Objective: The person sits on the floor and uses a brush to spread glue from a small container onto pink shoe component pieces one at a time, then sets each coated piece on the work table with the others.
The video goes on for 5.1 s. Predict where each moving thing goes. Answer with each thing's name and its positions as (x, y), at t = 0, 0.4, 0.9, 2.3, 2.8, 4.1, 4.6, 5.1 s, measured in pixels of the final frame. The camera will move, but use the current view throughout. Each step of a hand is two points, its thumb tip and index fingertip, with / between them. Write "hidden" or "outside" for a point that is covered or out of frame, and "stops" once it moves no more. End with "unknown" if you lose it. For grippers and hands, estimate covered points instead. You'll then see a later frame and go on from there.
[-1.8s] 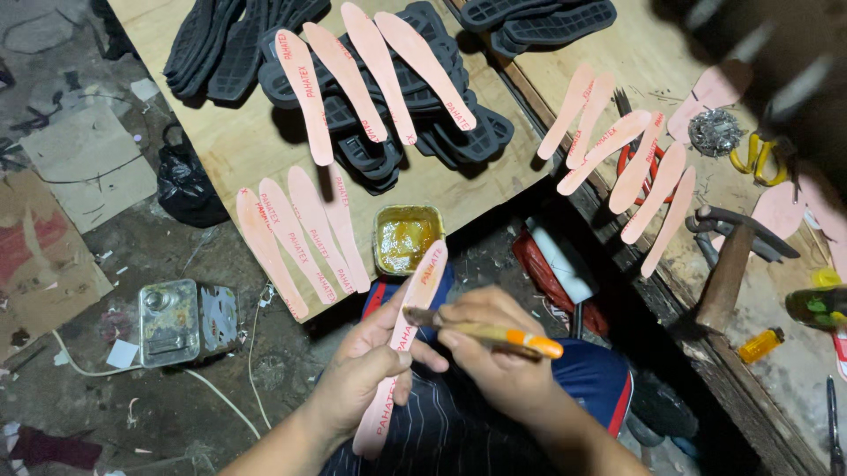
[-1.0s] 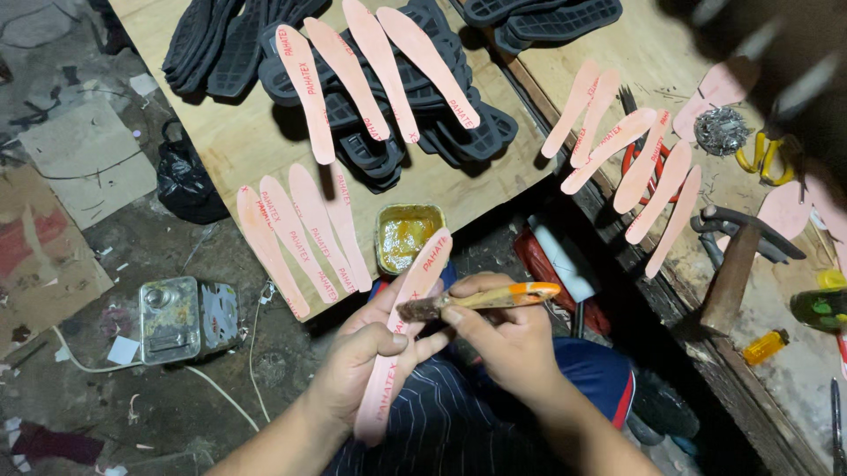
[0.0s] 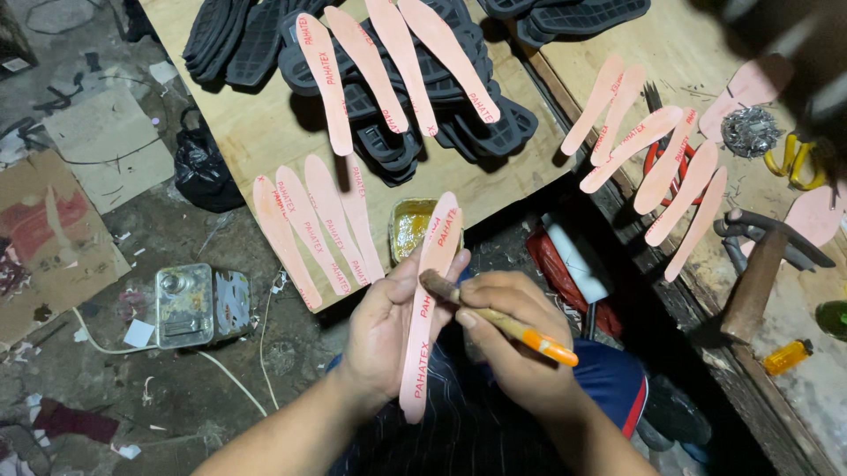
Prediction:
glue brush with orange-tipped handle: (499, 320) (516, 314) (524, 334) (551, 392) outside (642, 414) (518, 419) (542, 386)
pink PAHATEX insole piece: (427, 304) (423, 302) (422, 282) (424, 254) (416, 267) (479, 391) (441, 296) (436, 299)
pink PAHATEX insole piece: hidden (409, 301) (410, 283) (415, 270) (404, 299) (478, 415) (440, 318) (439, 317)
left hand: (404, 276)/(441, 232) (408, 274)/(439, 228) (410, 259)/(428, 210) (409, 252)/(422, 183) (395, 273)/(409, 201) (489, 406)/(522, 343) (443, 321)/(440, 244) (405, 266)/(433, 242)
right hand: (467, 323)/(470, 303) (478, 324)/(479, 304) (485, 340)/(486, 316) (499, 396)/(502, 377) outside (593, 401)/(597, 379) (508, 440)/(497, 412) (512, 399)/(501, 400)

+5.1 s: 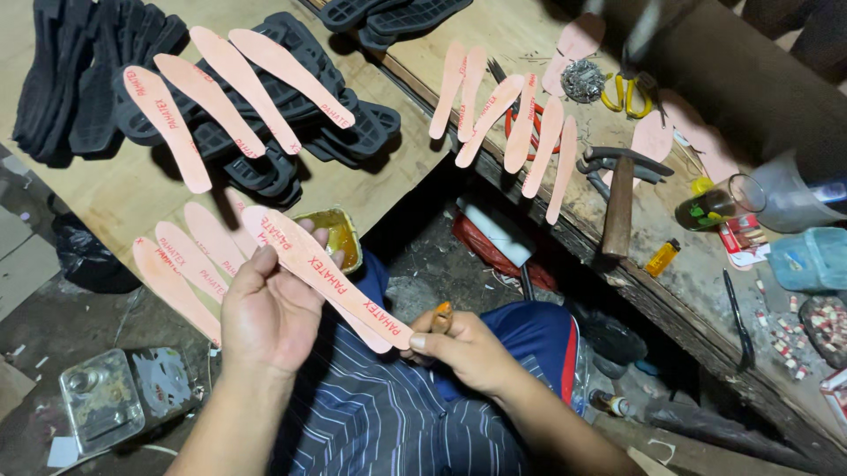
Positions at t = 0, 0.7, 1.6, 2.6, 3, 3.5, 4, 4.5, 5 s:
glue brush with orange-tipped handle: (439, 321) (472, 206) (381, 86) (365, 204) (362, 220) (398, 194) (385, 211) (402, 234) (372, 317)
pink PAHATEX insole piece: (331, 279) (439, 150) (418, 71) stops
pink PAHATEX insole piece: (322, 287) (263, 282) (254, 267) (318, 239) (325, 247) (294, 235) (291, 257) (307, 319) (313, 331)
small square container of yellow glue: (326, 242) (326, 242) (326, 242) (350, 226) (349, 227) (323, 214) (326, 223) (316, 230) (316, 230)
left hand: (272, 249)/(296, 222) (238, 268)/(259, 243) (262, 234)/(266, 222) (343, 247)/(306, 196) (347, 251)/(311, 201) (324, 242)/(271, 197) (315, 254)/(297, 245) (312, 316)/(318, 284) (320, 332)/(328, 267)
right hand: (416, 341)/(409, 346) (458, 196)/(452, 199) (370, 100)/(375, 99) (354, 208)/(355, 196) (356, 226)/(356, 217) (402, 195)/(396, 186) (415, 194)/(388, 203) (409, 228)/(392, 225) (350, 318)/(348, 300)

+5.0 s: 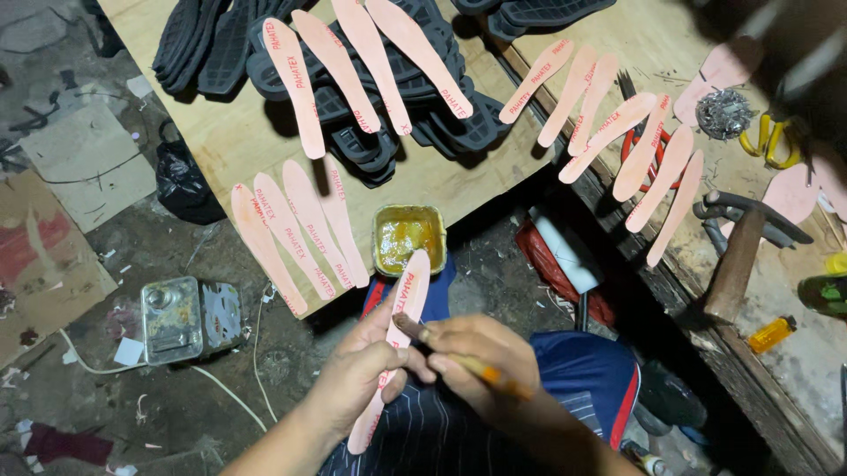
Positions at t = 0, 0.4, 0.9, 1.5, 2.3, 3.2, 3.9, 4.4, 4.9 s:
glue brush with orange-tipped handle: (463, 358) (477, 300) (446, 227) (443, 262) (482, 251) (476, 257) (497, 305) (540, 284) (472, 364)
pink PAHATEX insole piece: (393, 350) (381, 344) (354, 223) (388, 250) (363, 239) (355, 291) (390, 343) (379, 334) (393, 333)
small square container of yellow glue: (409, 239) (409, 239) (403, 228) (422, 259) (408, 243) (414, 261) stops
left hand: (403, 355)/(419, 282) (387, 344)/(411, 290) (366, 229)/(346, 183) (394, 280)/(385, 227) (382, 262)/(355, 219) (359, 301)/(365, 240) (386, 361)/(414, 284) (367, 349)/(411, 287) (388, 349)/(427, 288)
right hand: (438, 351)/(441, 333) (466, 295)/(467, 277) (434, 234)/(436, 220) (433, 270)/(438, 254) (499, 247)/(487, 240) (481, 259)/(470, 243) (476, 310)/(480, 291) (511, 287)/(515, 270) (467, 359)/(472, 342)

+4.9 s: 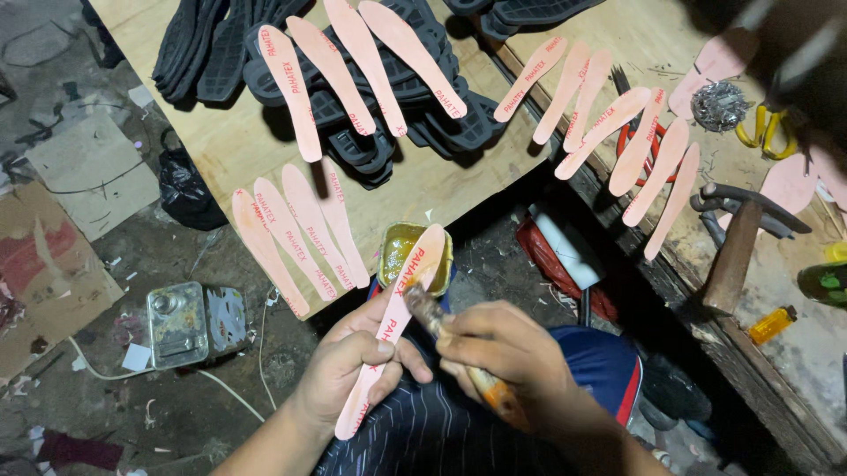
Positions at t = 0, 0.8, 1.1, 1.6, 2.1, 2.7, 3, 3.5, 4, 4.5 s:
glue brush with orange-tipped handle: (466, 358) (539, 336) (506, 340) (509, 330) (566, 283) (529, 357) (478, 400) (480, 396) (533, 333) (533, 319)
pink PAHATEX insole piece: (390, 331) (413, 352) (408, 343) (387, 281) (438, 336) (423, 351) (415, 368) (395, 379) stops
left hand: (385, 347)/(423, 286) (401, 365)/(431, 295) (400, 355)/(428, 285) (394, 302)/(410, 262) (415, 360)/(448, 317) (404, 345)/(442, 289) (405, 349)/(444, 295) (398, 344)/(436, 286) (389, 348)/(431, 292) (398, 351)/(441, 295)
right hand: (461, 354)/(465, 337) (509, 344)/(511, 324) (490, 345)/(488, 327) (485, 329)/(489, 298) (524, 323)/(556, 264) (522, 363)/(527, 318) (463, 388)/(471, 357) (465, 386)/(472, 362) (511, 329)/(511, 307) (510, 327)/(510, 303)

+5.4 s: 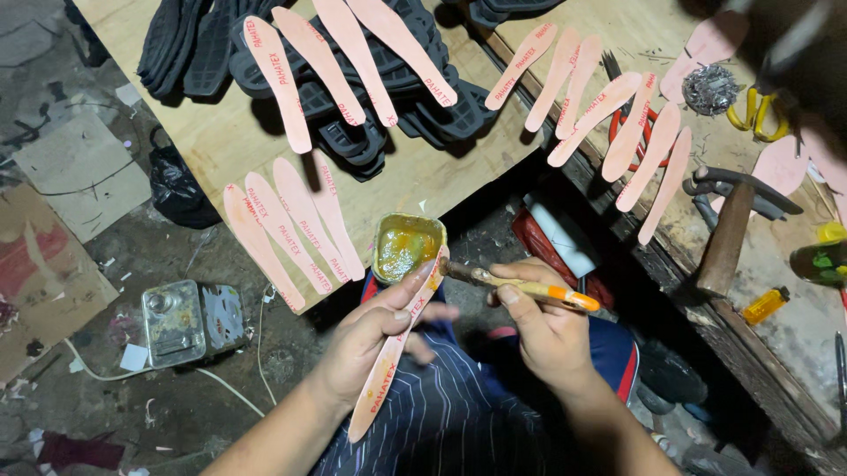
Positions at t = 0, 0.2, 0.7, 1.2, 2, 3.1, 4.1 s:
glue brush with orange-tipped handle: (520, 287) (508, 287) (454, 340) (537, 254) (486, 308) (493, 290) (524, 282)
pink PAHATEX insole piece: (398, 344) (402, 335) (400, 317) (422, 299) (402, 293) (431, 271) (424, 291)
left hand: (400, 317)/(433, 266) (400, 307)/(425, 258) (384, 280)/(416, 237) (402, 314)/(440, 244) (389, 306)/(419, 238) (403, 313)/(436, 267) (381, 330)/(432, 278)
right hand: (506, 293)/(497, 273) (496, 294)/(486, 275) (444, 347)/(438, 330) (523, 255)/(516, 237) (463, 314)/(463, 290) (475, 297)/(475, 275) (500, 288)/(500, 269)

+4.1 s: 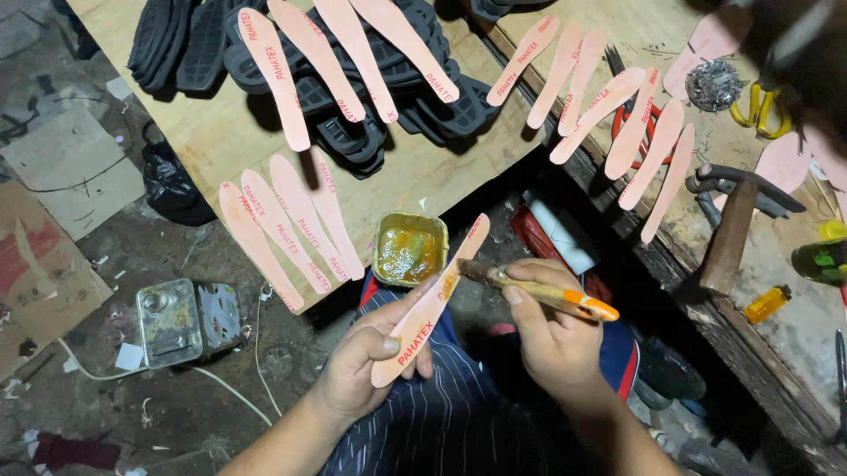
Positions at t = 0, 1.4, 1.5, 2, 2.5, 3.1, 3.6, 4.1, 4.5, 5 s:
glue brush with orange-tipped handle: (537, 291) (506, 293) (499, 294) (511, 295) (516, 299) (506, 295) (486, 307) (485, 353) (505, 324) (480, 351)
pink PAHATEX insole piece: (433, 300) (436, 280) (433, 278) (443, 265) (461, 265) (452, 262) (444, 257) (430, 259) (454, 269) (407, 234)
left hand: (390, 342)/(441, 286) (395, 298)/(443, 263) (380, 277)/(444, 259) (406, 276)/(434, 247) (422, 302)/(439, 266) (432, 310)/(446, 271) (430, 309)/(443, 266) (419, 298)/(425, 271) (433, 310)/(441, 278) (404, 275)/(405, 248)
right hand: (512, 297)/(513, 278) (492, 298)/(487, 279) (486, 301)/(479, 282) (505, 295)/(493, 287) (494, 304)/(495, 290) (489, 302)/(488, 288) (467, 317)/(465, 294) (473, 360)/(468, 345) (487, 335)/(484, 316) (471, 363)/(464, 341)

